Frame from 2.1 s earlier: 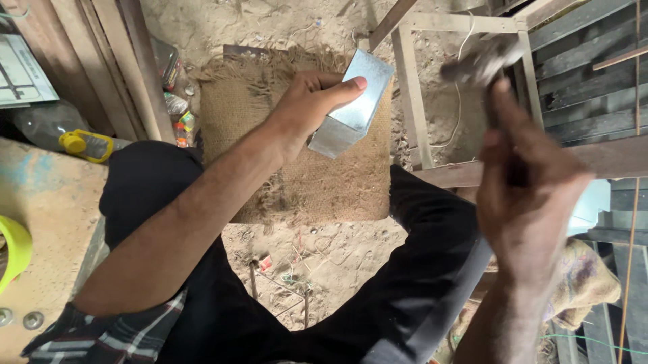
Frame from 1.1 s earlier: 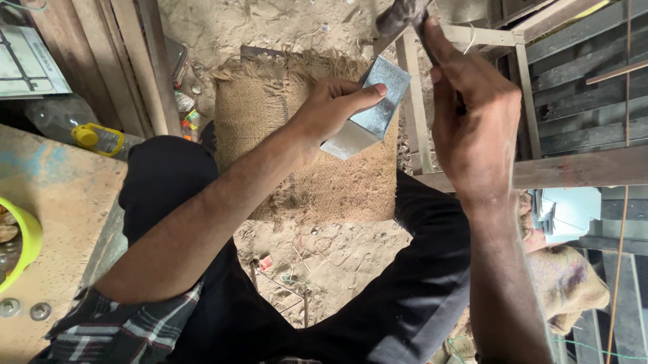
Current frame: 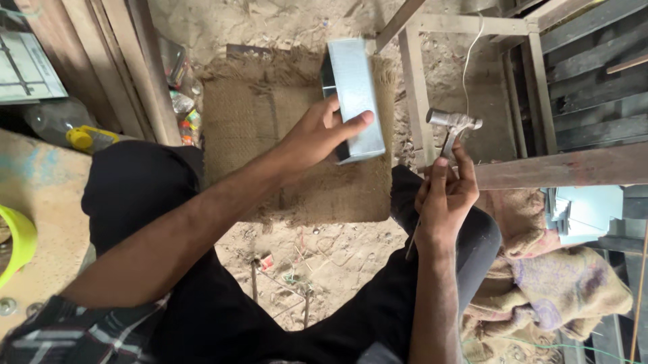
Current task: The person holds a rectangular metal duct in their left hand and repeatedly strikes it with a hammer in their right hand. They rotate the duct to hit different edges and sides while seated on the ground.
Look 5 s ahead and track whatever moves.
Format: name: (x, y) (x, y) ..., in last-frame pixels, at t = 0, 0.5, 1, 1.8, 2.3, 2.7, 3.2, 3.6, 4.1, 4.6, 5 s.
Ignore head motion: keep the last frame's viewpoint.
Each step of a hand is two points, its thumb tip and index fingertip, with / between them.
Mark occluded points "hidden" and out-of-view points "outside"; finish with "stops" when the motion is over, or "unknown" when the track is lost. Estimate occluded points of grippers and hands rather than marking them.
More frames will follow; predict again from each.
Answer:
rectangular sheet metal duct box: (352, 99) (375, 123) (363, 64) (360, 67) (357, 62) (356, 61) (364, 66) (358, 65) (367, 64) (373, 79) (365, 73)
ball-peen hammer: (446, 154) (434, 157) (431, 150) (430, 144) (483, 125) (461, 110) (452, 129) (421, 142) (404, 175) (398, 175) (394, 173)
left hand: (367, 122)/(364, 106) (377, 120)/(374, 124) (368, 111)/(366, 106) (366, 116)/(349, 133) (358, 116)/(356, 119) (359, 115)/(355, 120) (370, 117)/(362, 126) (369, 119)/(356, 133) (384, 115)/(317, 34) (390, 133)/(392, 62) (384, 102)/(336, 25)
right hand: (442, 159)/(454, 140) (429, 163)/(440, 139) (425, 161)/(443, 133) (432, 161)/(429, 131) (462, 146)/(467, 128) (456, 139)/(460, 117) (451, 156)/(456, 129) (417, 170)/(430, 137) (397, 186)/(412, 160) (393, 183)/(406, 157) (388, 183)/(403, 155)

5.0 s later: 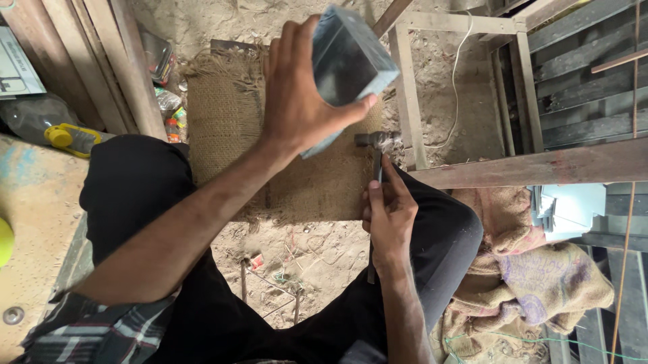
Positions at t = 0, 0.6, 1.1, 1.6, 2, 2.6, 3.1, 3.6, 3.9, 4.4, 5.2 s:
rectangular sheet metal duct box: (346, 73) (332, 121) (338, 145) (332, 145) (330, 145) (323, 95) (341, 94) (339, 96) (343, 79) (347, 89) (343, 89)
ball-peen hammer: (377, 174) (375, 174) (397, 160) (379, 109) (363, 109) (425, 128) (440, 125) (392, 134) (421, 135) (378, 137) (350, 134)
left hand: (366, 103)/(315, 24) (348, 93)/(341, 102) (356, 160)/(322, 128) (352, 165)/(332, 161) (355, 161)/(324, 155) (310, 68)/(320, 76) (344, 105)/(344, 97) (342, 81)/(331, 84) (329, 65)/(323, 65) (335, 72)/(326, 72) (331, 78)/(324, 69)
right hand: (371, 184)/(387, 156) (370, 184)/(384, 157) (392, 180)/(404, 152) (387, 131)/(365, 109) (386, 124)/(371, 108) (420, 146)/(435, 115) (431, 144)/(451, 117) (396, 159)/(398, 128) (414, 155)/(417, 130) (378, 157)/(381, 132) (368, 158)/(364, 129)

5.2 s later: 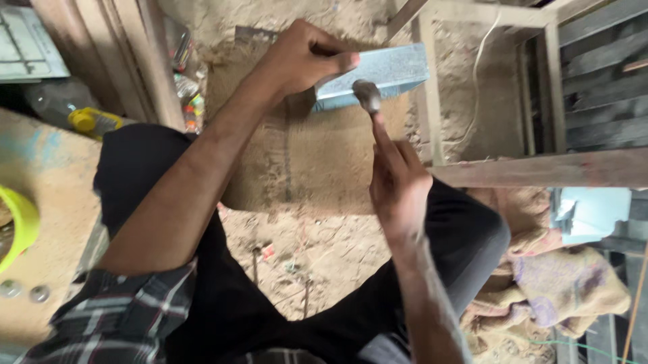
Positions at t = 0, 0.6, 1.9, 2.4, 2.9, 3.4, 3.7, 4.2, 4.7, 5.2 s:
rectangular sheet metal duct box: (371, 77) (373, 77) (371, 60) (345, 18) (375, 46) (386, 48) (368, 44) (388, 60) (321, 29) (352, 46)
ball-peen hammer: (378, 123) (371, 122) (401, 145) (398, 146) (399, 144) (398, 145) (397, 147) (397, 148) (418, 147) (433, 124)
left hand: (359, 65)/(351, 56) (358, 65)/(354, 56) (369, 68)/(354, 34) outside (334, 33)/outside (356, 57)/(344, 1) (341, 39)/(352, 28) (347, 36)/outside (302, 29)/(294, 5) (313, 36)/(323, 37)
right hand: (395, 148)/(393, 118) (387, 154)/(392, 130) (399, 158)/(404, 124) (393, 161)/(406, 125) (391, 161)/(404, 127) (394, 159)/(403, 127) (396, 158)/(400, 133) (400, 165)/(402, 132) (420, 155)/(422, 121) (430, 131)/(435, 114)

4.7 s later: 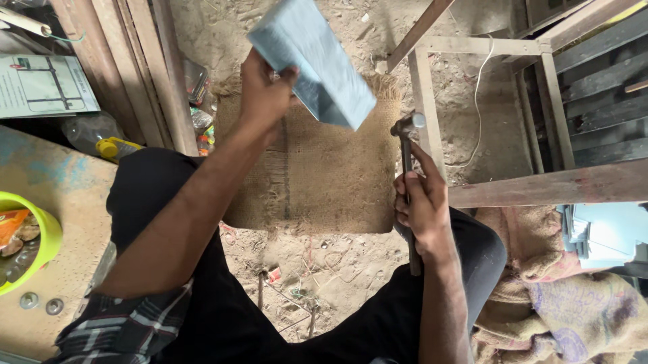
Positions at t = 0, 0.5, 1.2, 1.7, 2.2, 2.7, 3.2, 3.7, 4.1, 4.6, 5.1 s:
rectangular sheet metal duct box: (313, 63) (342, 76) (340, 78) (337, 77) (336, 75) (338, 73) (341, 84) (377, 84) (347, 79) (350, 92) (342, 81)
ball-peen hammer: (407, 167) (416, 145) (399, 128) (387, 127) (389, 120) (422, 112) (410, 139) (417, 173) (415, 176) (418, 181) (424, 176)
left hand: (295, 64)/(288, 44) (306, 69)/(315, 70) (305, 70)/(314, 56) (304, 69)/(312, 56) (307, 69)/(312, 50) (305, 69)/(315, 60) (314, 95)/(307, 51) (371, 128)/(348, 48) (333, 98)/(380, 77) (341, 105)/(381, 77) (338, 69)/(330, 83)
right hand: (408, 175)/(410, 143) (413, 152)/(417, 136) (400, 138)/(396, 119) (391, 148)/(389, 125) (388, 138)/(389, 118) (406, 138)/(403, 125) (399, 150)/(415, 121) (417, 170)/(423, 150) (420, 170)/(423, 150) (425, 171)/(424, 151) (430, 168)/(426, 150)

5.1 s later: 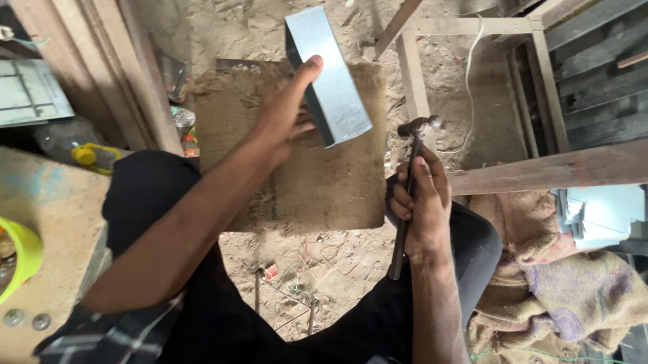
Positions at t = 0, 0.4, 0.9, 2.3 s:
rectangular sheet metal duct box: (326, 77) (325, 86) (323, 90) (343, 100)
left hand: (320, 65)/(314, 78) (318, 73)/(311, 64) (318, 84)/(313, 85) (329, 100)/(337, 131)
right hand: (420, 162)/(414, 143) (414, 164)/(409, 145) (415, 161)/(419, 144) (404, 171)/(415, 172)

